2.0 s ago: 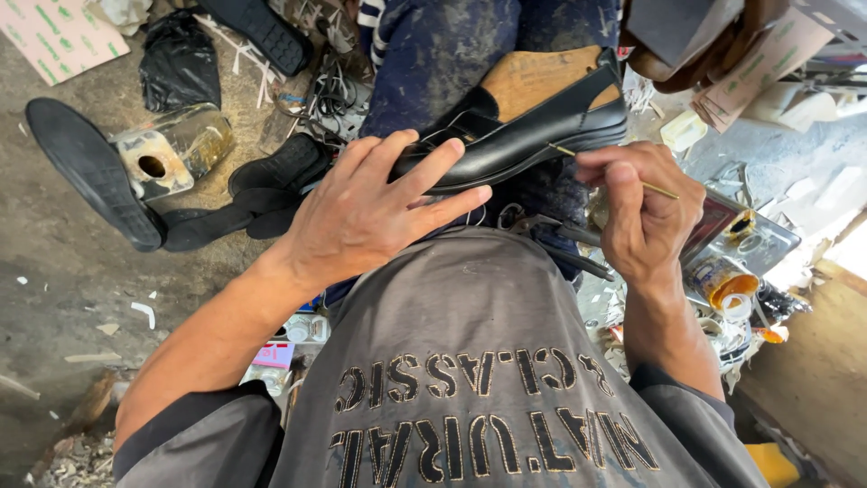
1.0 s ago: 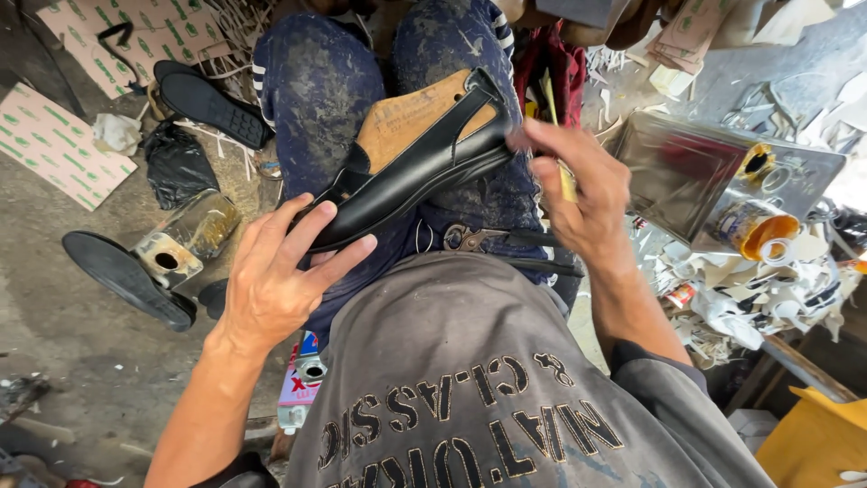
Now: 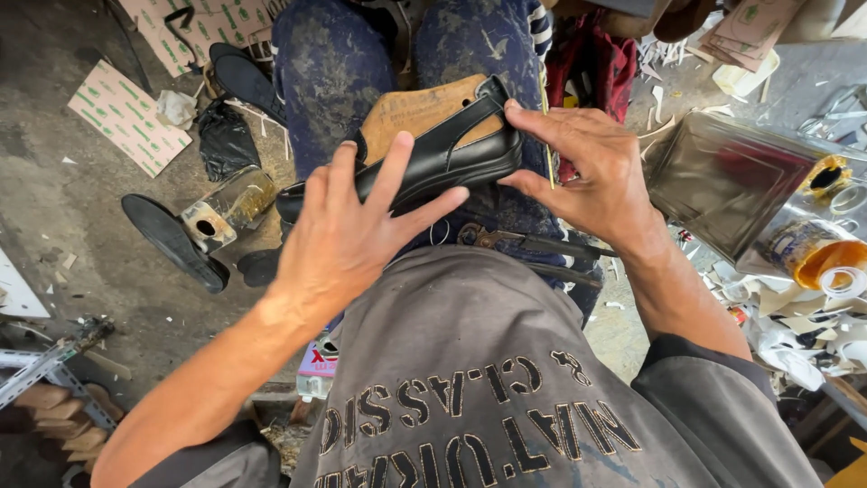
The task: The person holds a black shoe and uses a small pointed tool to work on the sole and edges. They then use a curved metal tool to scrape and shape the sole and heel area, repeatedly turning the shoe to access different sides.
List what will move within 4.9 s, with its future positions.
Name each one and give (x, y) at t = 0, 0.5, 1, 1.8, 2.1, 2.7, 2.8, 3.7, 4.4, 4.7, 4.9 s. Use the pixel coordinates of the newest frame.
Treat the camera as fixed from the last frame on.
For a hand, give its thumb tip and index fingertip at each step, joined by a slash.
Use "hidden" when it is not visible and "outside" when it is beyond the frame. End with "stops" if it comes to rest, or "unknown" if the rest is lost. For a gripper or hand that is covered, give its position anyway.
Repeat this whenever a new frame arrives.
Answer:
black shoe on wooden last: (420, 144) (411, 153) (416, 154) (428, 146) (432, 144) (418, 146) (411, 149) (398, 90) (449, 142) (435, 118) (427, 124)
thin brass pointed tool: (547, 133) (536, 159) (523, 190) (591, 161) (594, 148) hidden hidden hidden hidden hidden hidden
black rubber sole: (427, 187) (436, 191) (439, 188) (453, 184) (460, 181) (430, 185) (423, 186) (421, 219) (482, 247) (470, 231) (471, 234)
metal pincers with black handles: (526, 249) (526, 249) (526, 249) (526, 249) (526, 249) (526, 249) (526, 249) (531, 255) (552, 282) (533, 266) (525, 255)
left hand: (378, 184)/(458, 182) (423, 182)/(493, 180) (446, 189)/(499, 173) (409, 179)/(498, 179) (406, 181)/(500, 178) (360, 212)/(320, 132) (345, 221)/(318, 174) (374, 234)/(362, 92) (474, 280)/(459, 164) (441, 250)/(428, 137) (432, 249)/(421, 132)
right hand: (498, 177)/(515, 112) (546, 183)/(540, 133) (524, 192)/(495, 178) (604, 153)/(560, 157) (612, 134)/(563, 144) outside unknown

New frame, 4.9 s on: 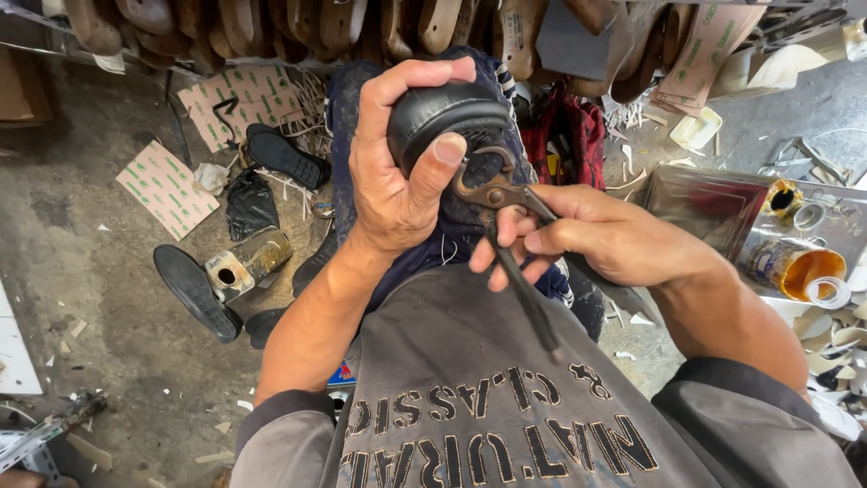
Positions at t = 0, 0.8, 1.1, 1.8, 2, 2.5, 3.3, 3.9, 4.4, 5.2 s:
black shoe on wooden last: (436, 119) (365, 56) (362, 64) (412, 144) (408, 142) (421, 128) (421, 128) (421, 128) (425, 125) (422, 170)
black rubber sole: (477, 138) (395, 94) (410, 89) (452, 124) (487, 128) (285, 186) (286, 207) (268, 144) (252, 133) (252, 133)
metal pincers with black handles: (522, 228) outside outside (511, 256) stops
cobbler's hammer with curved head: (585, 11) (585, 11) (585, 11) (585, 11) (585, 11) (585, 11) (585, 11) (585, 11) outside (582, 115)
left hand: (451, 139)/(440, 71) (322, 53)/(314, 4) (377, 74)/(333, 7) (315, 83)/(342, 57) (378, 132)/(311, 88) (287, 201)/(283, 195) (281, 214)/(283, 214) (280, 143)/(256, 154) (411, 101)/(362, 44) (504, 153)/(479, 135)
right hand: (529, 241)/(520, 245) outside outside (480, 216)/(476, 155) (515, 188)/(489, 170) (479, 159)/(464, 132) (497, 98)/(497, 77) (534, 68)/(531, 46) outside (603, 177)/(605, 151)

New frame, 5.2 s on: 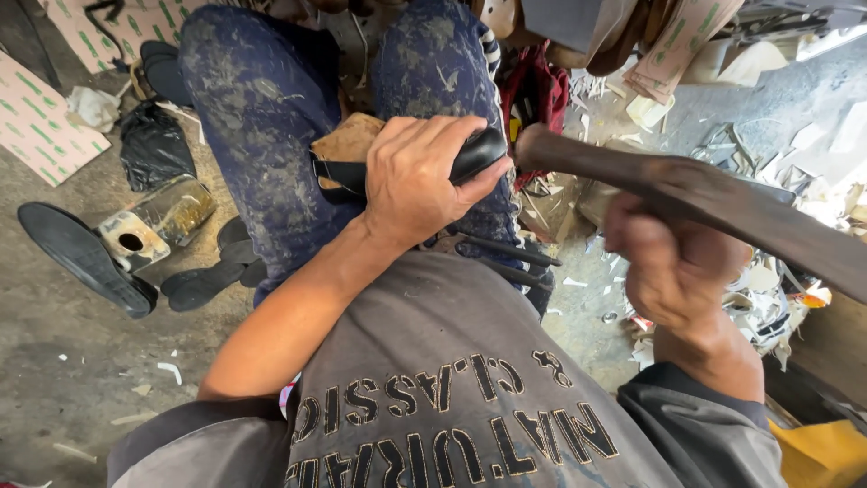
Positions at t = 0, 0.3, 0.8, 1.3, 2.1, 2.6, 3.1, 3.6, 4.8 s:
black shoe on wooden last: (400, 156) (398, 159) (389, 168) (390, 160) (403, 161) (402, 163) (406, 198) (406, 193) (405, 187)
cobbler's hammer with curved head: (677, 197) (639, 174) (571, 200) (580, 189) (615, 134) (636, 130) (576, 164) (529, 249) (556, 226)
left hand: (510, 158)/(481, 131) (510, 160)/(479, 131) (501, 174)/(478, 136) (500, 170)/(478, 136) (501, 169)/(481, 134) (498, 173)/(478, 138) (445, 234)/(436, 180) (440, 242)/(437, 189) (446, 234)/(434, 185)
right hand: (634, 220)/(631, 181) (590, 181)/(579, 155) (551, 204)/(553, 186) (559, 192)/(562, 171) (563, 155)/(571, 218) (590, 146)/(573, 215) (545, 171)/(543, 237) (509, 264)/(519, 251) (527, 238)/(543, 218)

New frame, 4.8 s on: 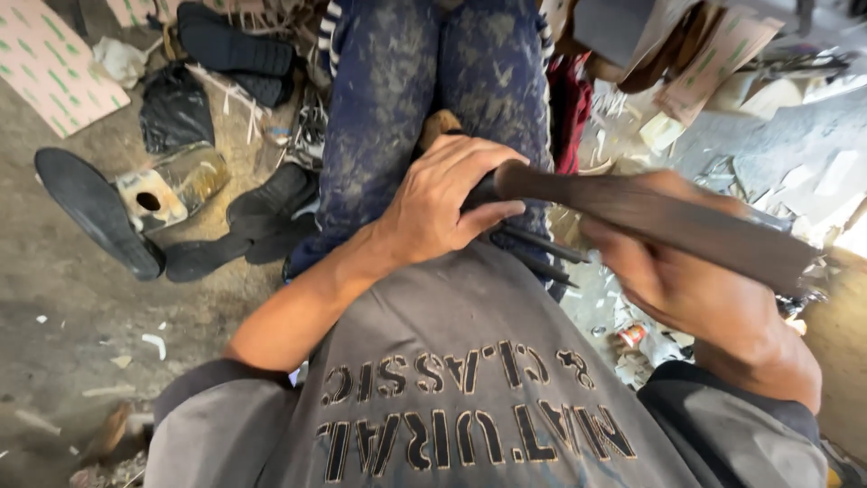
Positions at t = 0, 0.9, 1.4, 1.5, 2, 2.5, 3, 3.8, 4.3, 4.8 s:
black shoe on wooden last: (467, 169) (476, 171) (472, 175) (456, 169) (458, 167) (424, 182) (411, 190) (406, 183) (326, 136) (295, 128)
cobbler's hammer with curved head: (637, 214) (667, 204) (659, 191) (607, 200) (605, 198) (589, 174) (531, 241) outside outside outside
left hand: (523, 213)/(514, 166) (507, 199)/(505, 161) (496, 202)/(497, 162) (492, 207)/(491, 162) (488, 210)/(491, 160) (411, 227)/(428, 171) (403, 228)/(419, 175) (337, 140)/(442, 103) (247, 117)/(342, 73) (222, 120)/(322, 76)
right hand: (609, 222)/(622, 206) (612, 209)/(616, 184) (605, 200)/(600, 192) (591, 213)/(587, 250) (595, 204)/(568, 253) (559, 188)/(550, 238) (511, 250)/(512, 230) outside (638, 22)/outside (536, 242)/(553, 233)

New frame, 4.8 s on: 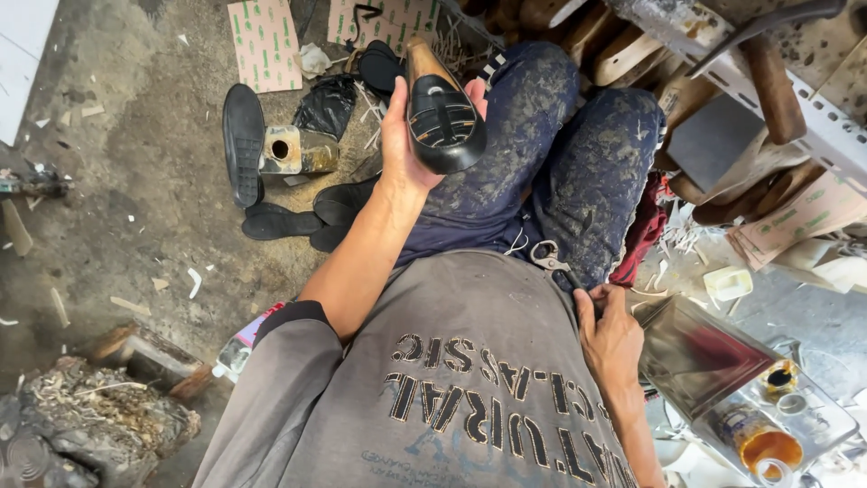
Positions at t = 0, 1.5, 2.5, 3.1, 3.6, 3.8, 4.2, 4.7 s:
black shoe on wooden last: (439, 108) outside outside hidden hidden hidden hidden hidden
cobbler's hammer with curved head: (767, 65) (767, 65) (767, 65) (767, 65) (767, 65) (764, 56) (806, 90) (718, 210)
black shoe on wooden last: hidden outside outside (641, 211) (605, 191) (556, 165) stops
left hand: (397, 80)/(472, 86) (521, 149)/(524, 87) (584, 141)/(592, 60) (682, 248)/(739, 146) (635, 239)/(692, 186) (607, 210)/(654, 164) (644, 196)/(635, 157) (631, 192)/(631, 165)
right hand: (580, 296)/(598, 296) outside outside (681, 187)/(673, 156) (760, 164)/(773, 136) (766, 84)/(797, 60) (781, 96)/(789, 81) (707, 228)/(706, 217)

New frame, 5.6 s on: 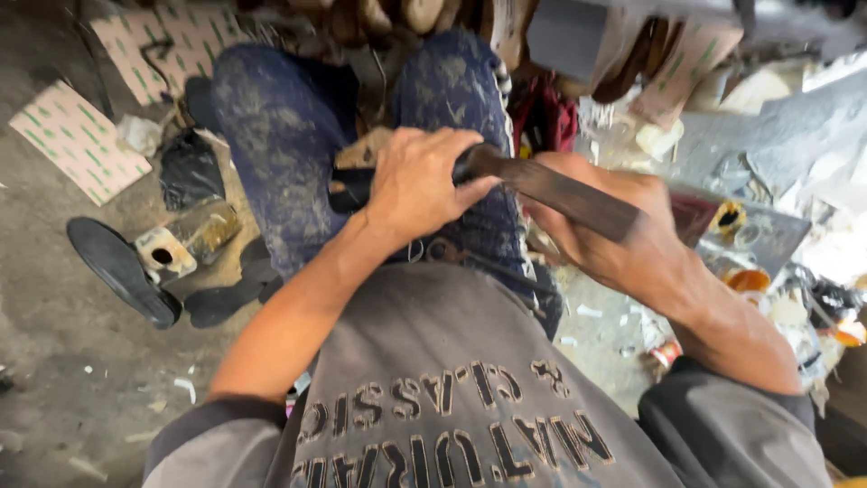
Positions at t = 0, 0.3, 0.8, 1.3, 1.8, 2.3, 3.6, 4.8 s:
cobbler's hammer with curved head: (549, 187) (564, 193) (568, 156) (527, 170) (494, 160) (547, 156) (552, 182) (507, 315)
black shoe on wooden last: (400, 169) (395, 168) (407, 156) (414, 157) (410, 152) (418, 158) (419, 190) (403, 233)
left hand: (502, 180)/(479, 142) (494, 180)/(474, 138) (495, 159)/(465, 164) (495, 142)/(462, 146) (491, 141)/(466, 126) (486, 145)/(465, 108) (486, 203)/(477, 176) (445, 260)/(441, 214)
right hand: (530, 198)/(528, 173) (541, 204)/(529, 183) (553, 163)/(549, 155) (524, 167)/(532, 146) (507, 158)/(519, 147) (538, 157)/(538, 145) (547, 199)/(552, 188) (550, 268)/(558, 255)

